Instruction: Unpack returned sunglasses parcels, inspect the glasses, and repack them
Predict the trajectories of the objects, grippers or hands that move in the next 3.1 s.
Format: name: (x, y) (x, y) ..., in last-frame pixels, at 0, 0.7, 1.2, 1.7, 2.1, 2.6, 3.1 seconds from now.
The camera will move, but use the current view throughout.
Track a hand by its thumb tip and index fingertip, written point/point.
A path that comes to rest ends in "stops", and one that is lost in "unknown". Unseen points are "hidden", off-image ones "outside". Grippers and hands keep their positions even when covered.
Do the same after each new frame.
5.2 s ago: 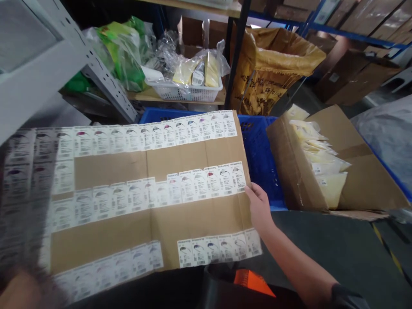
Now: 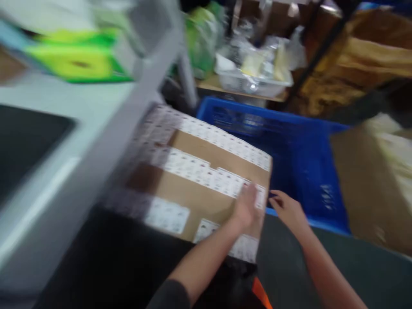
cardboard sheet with barcode labels: (190, 185) (185, 177) stops
grey handheld barcode scanner: hidden outside (191, 226) (333, 238) (285, 230) (281, 218) (283, 222)
right hand: (274, 203)/(271, 196) outside unknown

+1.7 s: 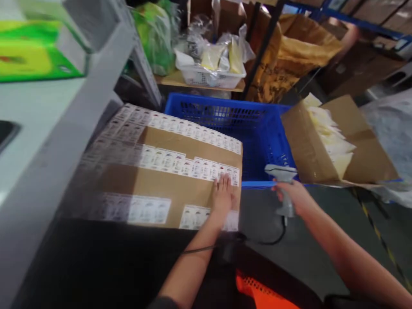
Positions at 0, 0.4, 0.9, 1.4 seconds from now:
grey handheld barcode scanner: (283, 184) (254, 192) (251, 184) (252, 186)
left hand: (235, 194)/(230, 177) (239, 187)/(234, 167) (239, 184)/(230, 163) (238, 184)/(231, 164)
right hand: (277, 183)/(276, 182) (250, 195)/(249, 192) (248, 190)/(248, 190) (249, 192)/(250, 195)

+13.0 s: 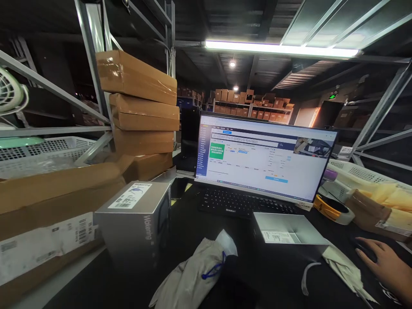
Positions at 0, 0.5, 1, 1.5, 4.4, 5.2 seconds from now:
black computer mouse: (366, 249) (365, 249) (365, 249) (364, 250) hidden (400, 259)

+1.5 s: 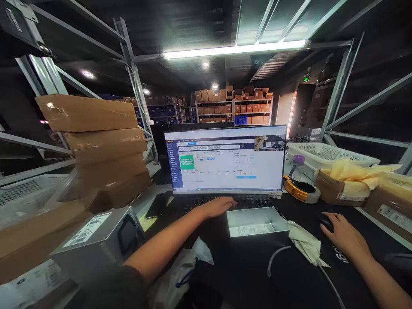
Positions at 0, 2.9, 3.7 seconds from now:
black computer mouse: (326, 222) hidden (341, 227)
left hand: (230, 204)/(235, 206) (239, 211)/(240, 205) (241, 182)/(242, 174)

